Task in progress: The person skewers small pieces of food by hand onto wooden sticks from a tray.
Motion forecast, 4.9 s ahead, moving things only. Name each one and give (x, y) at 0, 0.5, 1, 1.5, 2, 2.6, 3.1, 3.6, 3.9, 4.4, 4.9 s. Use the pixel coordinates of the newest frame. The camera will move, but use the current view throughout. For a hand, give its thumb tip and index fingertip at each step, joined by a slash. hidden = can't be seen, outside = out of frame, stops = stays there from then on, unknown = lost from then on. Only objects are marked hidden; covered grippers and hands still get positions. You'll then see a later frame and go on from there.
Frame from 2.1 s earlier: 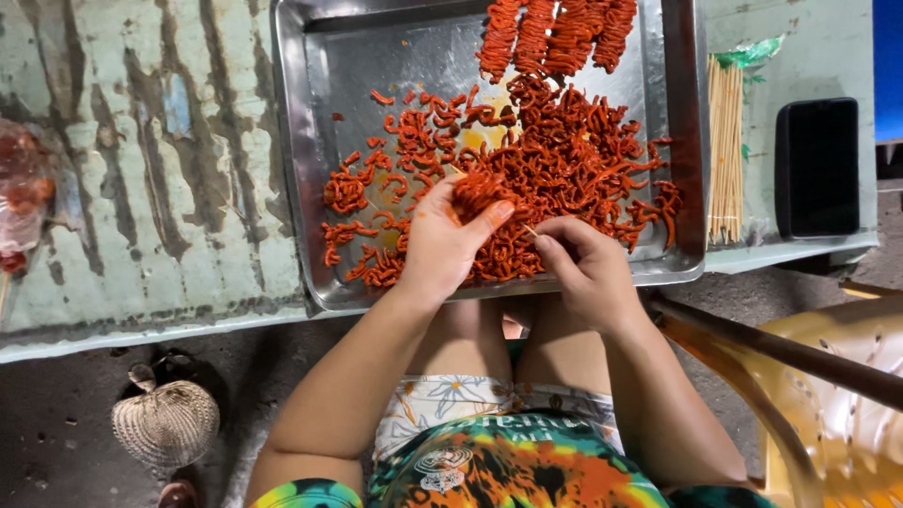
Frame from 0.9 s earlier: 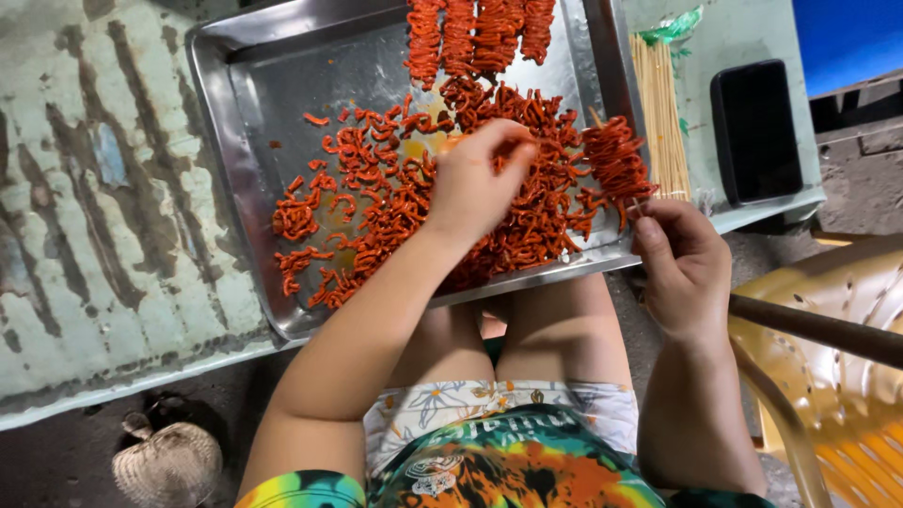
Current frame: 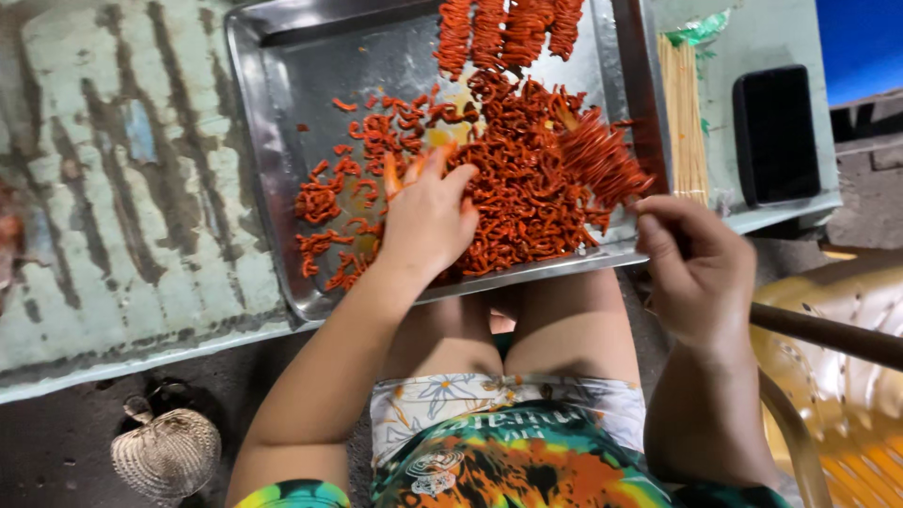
skewer loaded with red intestines: (602, 159) (675, 159) (639, 173) (549, 198) (547, 197) (539, 201) (537, 200) (532, 201) (534, 198) stops
red intestine strand: hidden hidden (558, 138) (488, 155) (486, 159) (496, 169) (468, 166) (475, 166) (478, 167) (481, 169) (487, 168)
left hand: (466, 202)/(471, 172) (602, 170)/(598, 174) (551, 145)/(557, 129) (483, 163)/(487, 149) (481, 172)/(483, 153) (499, 182)/(504, 161) (442, 157)/(437, 137) (473, 169)/(461, 146) (463, 169)/(467, 152) (472, 181)/(472, 163) (489, 179)/(493, 160)
right hand: (645, 222)/(640, 209) (706, 223)/(705, 210) (673, 233)/(670, 220) (601, 245)/(599, 234) (595, 244)/(593, 233) (587, 248)/(588, 235) (594, 247)/(592, 234) (586, 247)/(588, 233) (588, 245)/(590, 232) (587, 247)/(587, 232) (579, 240)/(576, 230)

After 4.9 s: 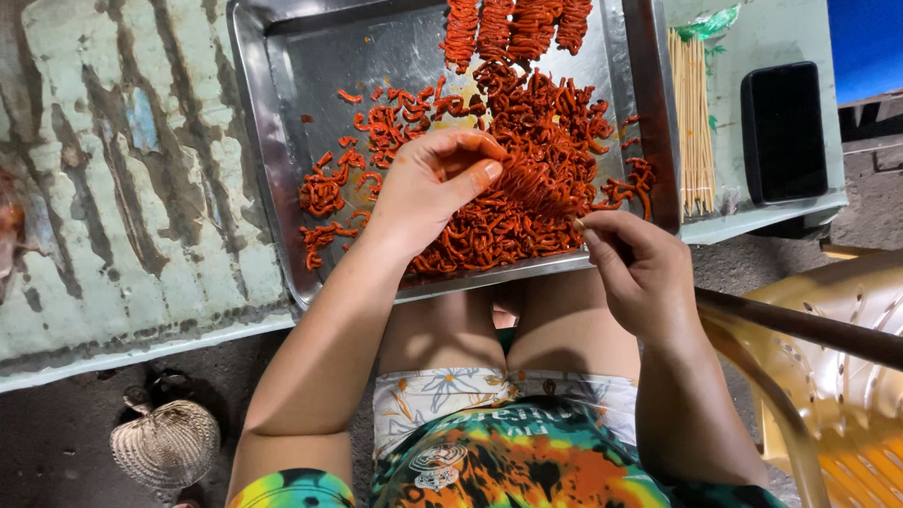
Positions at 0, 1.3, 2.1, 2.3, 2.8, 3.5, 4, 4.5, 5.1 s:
skewer loaded with red intestines: (536, 189) (495, 203) (493, 209) (493, 209) (494, 201) (495, 204) (496, 205) (493, 195) (490, 198)
red intestine strand: (497, 161) (444, 172) (441, 177) (443, 175) (452, 177) (455, 179) (460, 180) (448, 158) (447, 170)
left hand: (498, 171)/(503, 152) (437, 179)/(435, 163) (431, 178)/(420, 153) (438, 182)/(427, 158) (438, 185)/(438, 166) (446, 190)/(443, 168) (455, 186)/(455, 164) (423, 167)/(421, 145) (435, 173)/(440, 154)
right hand: (588, 234)/(585, 224) (557, 246)/(552, 238) (559, 250)/(557, 240) (560, 251)/(558, 241) (563, 245)/(562, 235) stops

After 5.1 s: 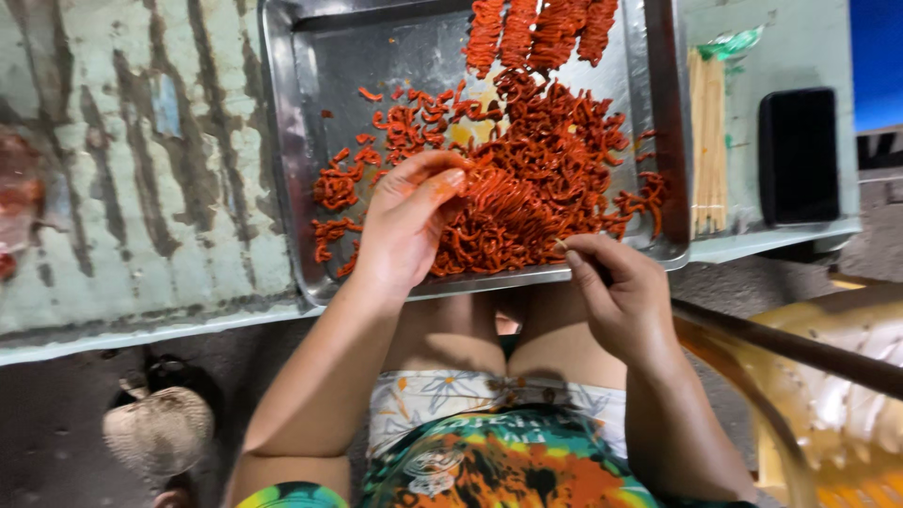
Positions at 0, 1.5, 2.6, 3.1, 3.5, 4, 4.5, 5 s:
skewer loaded with red intestines: (505, 206) (504, 170) (505, 170) (509, 82) (512, 22) stops
left hand: (453, 177)/(459, 158) (525, 187)/(522, 164) (529, 207)/(512, 165) (473, 247)/(466, 212) stops
right hand: (570, 255)/(570, 244) (553, 233)/(549, 227) (560, 222)/(557, 215) unknown

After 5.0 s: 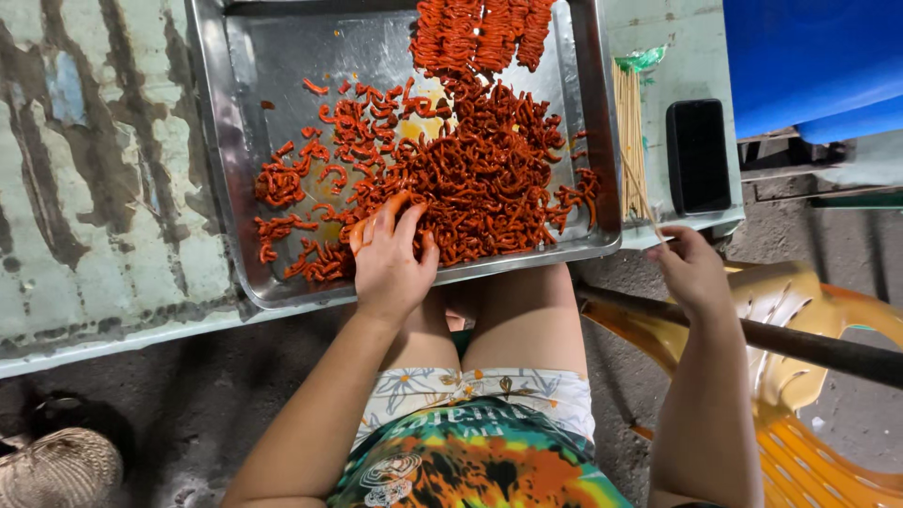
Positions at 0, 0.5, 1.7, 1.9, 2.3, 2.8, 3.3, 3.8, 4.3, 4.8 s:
pair of wooden skewers: (645, 202) (666, 224) (659, 127) (667, 129) (590, 136) (586, 160) (576, 146) (568, 145) (558, 161) (523, 165)
red intestine strand: hidden hidden hidden hidden hidden hidden hidden hidden (432, 125) (405, 139)
left hand: (429, 237)/(419, 204) (471, 178)/(474, 165) (467, 144)/(471, 134) (460, 153)/(466, 144) (480, 220)/(481, 159) (409, 207)/(401, 169) (388, 130)/(425, 81) (344, 170)/(343, 155) (446, 137)/(424, 131) (417, 143)/(420, 126)
right hand: (654, 246)/(658, 228) (689, 263)/(688, 259) (665, 171)/(670, 173) (668, 180)/(669, 173) (605, 183)/(602, 177) (592, 192)/(602, 187) (600, 175)/(590, 178) (575, 190)/(572, 186) (570, 201)/(564, 195) (551, 211)/(548, 192)

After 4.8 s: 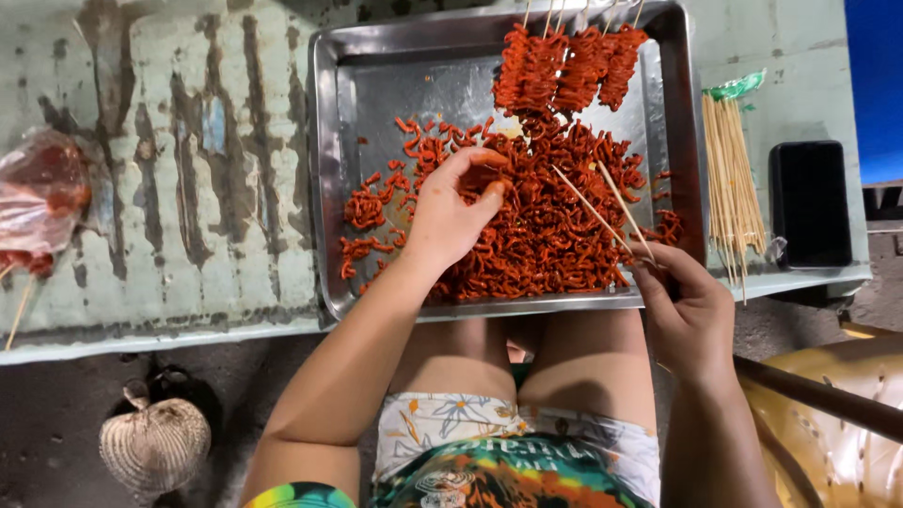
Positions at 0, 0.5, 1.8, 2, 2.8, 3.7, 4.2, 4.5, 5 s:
pair of wooden skewers: (610, 213) (572, 230) (567, 234) (565, 233) (563, 233) (578, 231) (574, 233) (573, 229) (544, 220)
red intestine strand: (488, 183) (493, 195) (500, 198) (498, 204) (512, 198) (512, 197) (520, 196) (508, 203) (533, 228)
left hand: (500, 188)/(504, 171) (475, 183)/(479, 170) (488, 194)/(485, 174) (485, 194)/(490, 181) (504, 211)/(502, 188) (491, 193)/(487, 161) (501, 200)/(496, 172) (504, 195)/(510, 184) (531, 226)/(534, 210)
right hand: (638, 264)/(635, 243) (621, 279)/(618, 256) (617, 277)/(616, 259) (619, 275)/(616, 257) (612, 281)/(609, 261) (623, 279)/(618, 258) (617, 280)/(613, 258) (611, 273)/(608, 257) (576, 268)/(574, 260)

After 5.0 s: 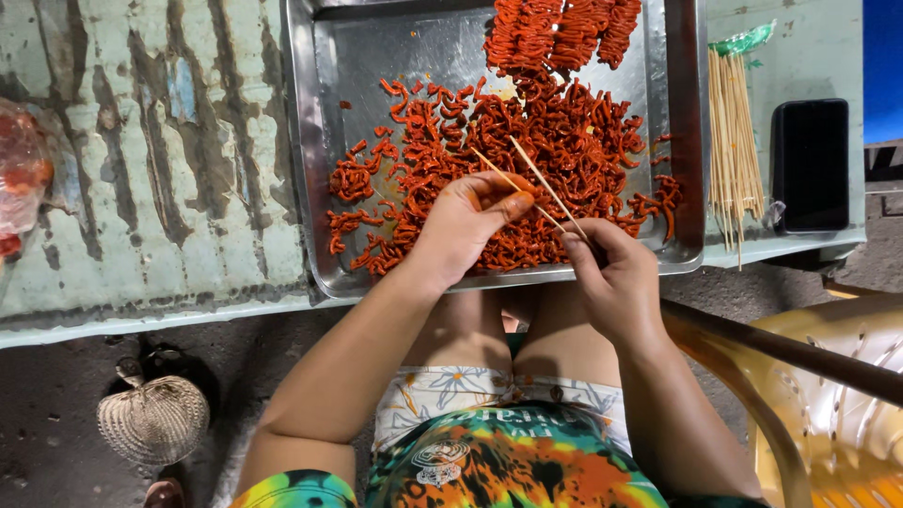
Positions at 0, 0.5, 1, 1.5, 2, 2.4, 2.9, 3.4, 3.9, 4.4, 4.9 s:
pair of wooden skewers: (536, 190) (548, 186) (548, 207) (548, 207) (540, 208) (548, 201) (549, 199) (540, 214) (544, 214) (551, 211) (553, 208)
red intestine strand: (525, 199) (545, 201) (545, 216) (545, 214) (537, 217) (546, 211) (548, 208) (539, 219) (542, 221) (548, 216) (549, 215)
red intestine strand: hidden hidden hidden (433, 195) (446, 193) (437, 152) (448, 168) (465, 178) (464, 174) (469, 170) (471, 181)
left hand: (523, 197)/(526, 180) (466, 223)/(469, 211) (468, 183)/(469, 168) (437, 205)/(437, 194) (434, 182)/(435, 172) (433, 159)/(434, 144) (430, 170)/(437, 153) (453, 177)/(445, 142) (464, 174)/(454, 137) (465, 172)/(457, 133) (457, 168)/(460, 148)
right hand: (569, 241)/(567, 232) (580, 237)/(579, 229) (586, 253)/(585, 245) (586, 250)/(586, 243) (578, 252)/(578, 243) (585, 248)/(585, 239) (589, 247)/(588, 239) (584, 256)/(584, 247) (589, 255)/(588, 244) (594, 255)/(593, 246) (593, 250)/(593, 242)

